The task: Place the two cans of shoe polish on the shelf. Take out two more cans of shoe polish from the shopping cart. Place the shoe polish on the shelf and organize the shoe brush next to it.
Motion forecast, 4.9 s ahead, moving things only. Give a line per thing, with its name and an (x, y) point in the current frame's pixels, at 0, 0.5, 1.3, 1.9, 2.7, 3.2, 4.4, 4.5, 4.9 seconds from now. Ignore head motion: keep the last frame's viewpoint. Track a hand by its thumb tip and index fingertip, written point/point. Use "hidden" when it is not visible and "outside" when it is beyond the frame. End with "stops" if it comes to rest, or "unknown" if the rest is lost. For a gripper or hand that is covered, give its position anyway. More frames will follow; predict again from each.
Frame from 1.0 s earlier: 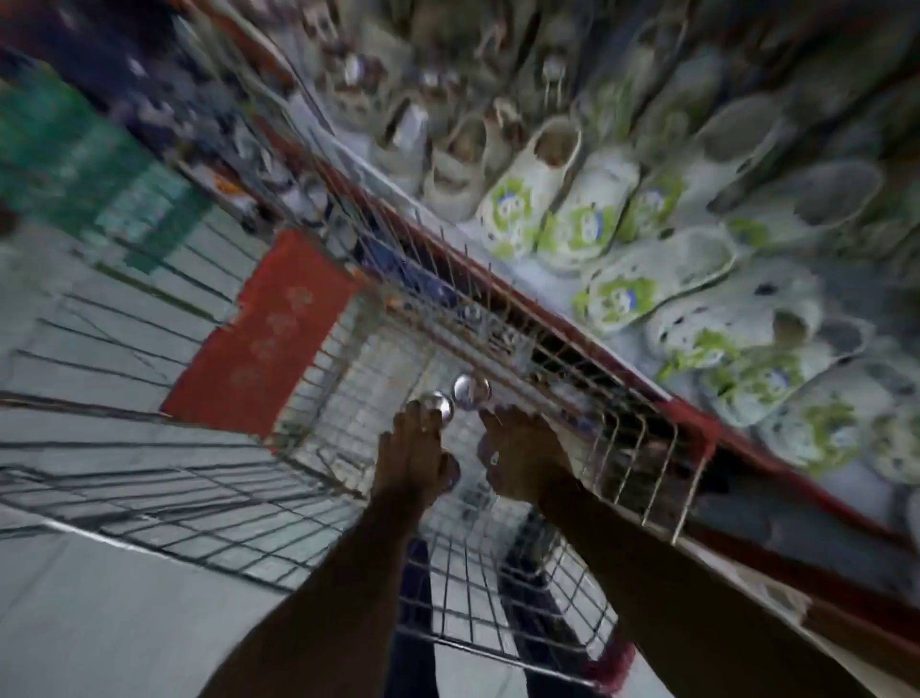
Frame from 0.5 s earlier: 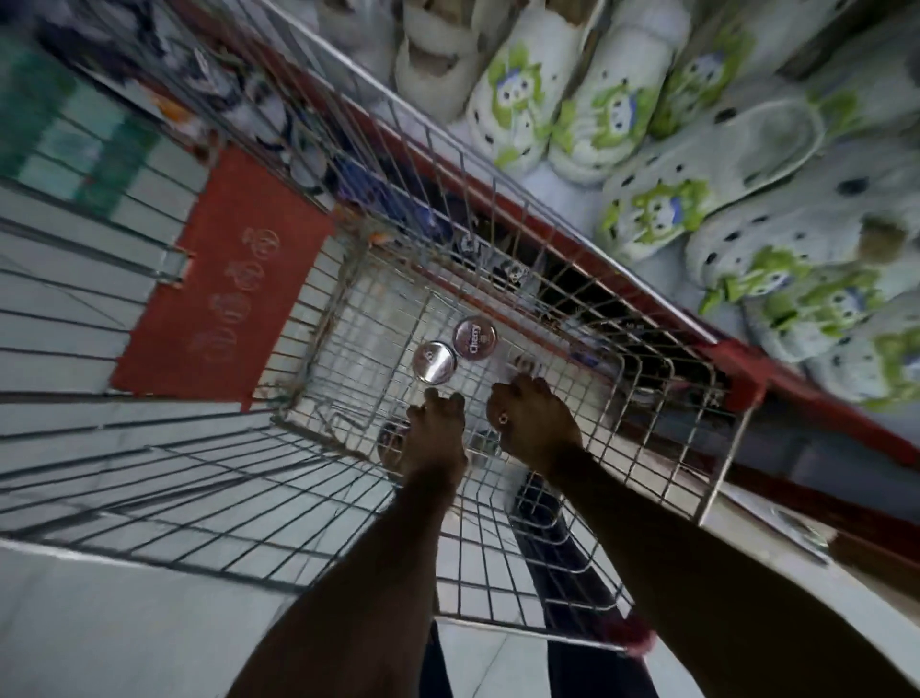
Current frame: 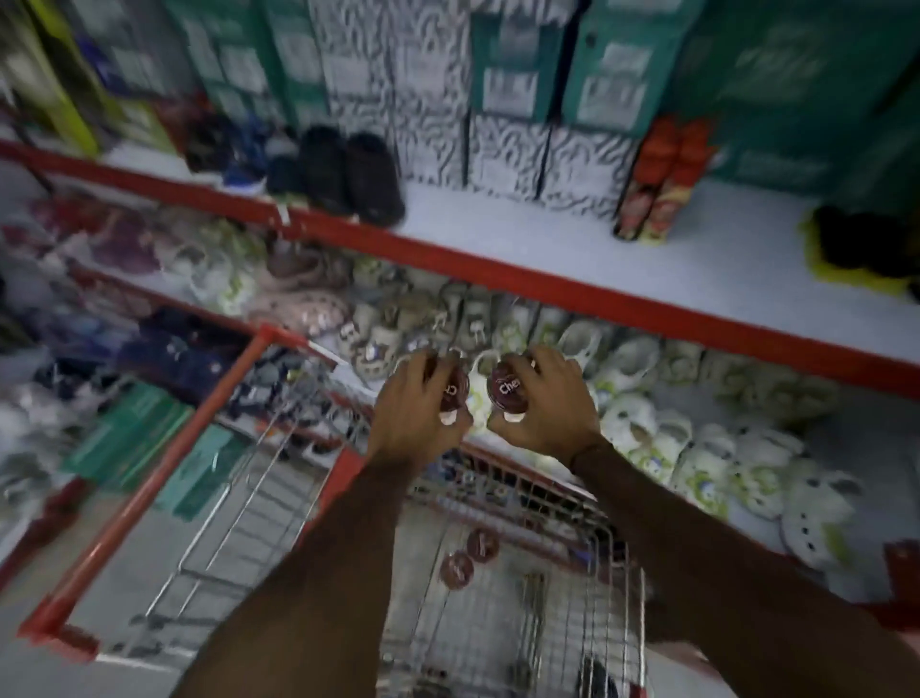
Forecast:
round maroon shoe polish tin: (450, 389) (688, 277) (730, 216) (722, 214) stops
round maroon shoe polish tin: (509, 386) (762, 266) (770, 222) stops
round maroon shoe polish tin: (457, 570) (457, 570) (457, 570) (457, 570) (457, 570) (435, 533) (733, 244) (732, 242) (738, 236)
round maroon shoe polish tin: (483, 544) (483, 544) (483, 544) (483, 544) (479, 527) (476, 513) (775, 253) (776, 249) (782, 243)
left hand: (460, 417)/(451, 362) (700, 308)/(686, 266) (732, 242)/(742, 201) (690, 277)/(702, 252) (470, 581)/(462, 548) (441, 555)/(436, 529) (724, 259)/(742, 254) (720, 255)/(736, 242) (723, 253)/(740, 223)
right hand: (496, 417)/(512, 365) (747, 294)/(788, 263) (779, 242)/(780, 210) (742, 275)/(749, 256) (491, 561)/(471, 531) (478, 538)/(473, 516) (771, 268)/(772, 262) (776, 266)/(771, 256) (781, 264)/(786, 241)

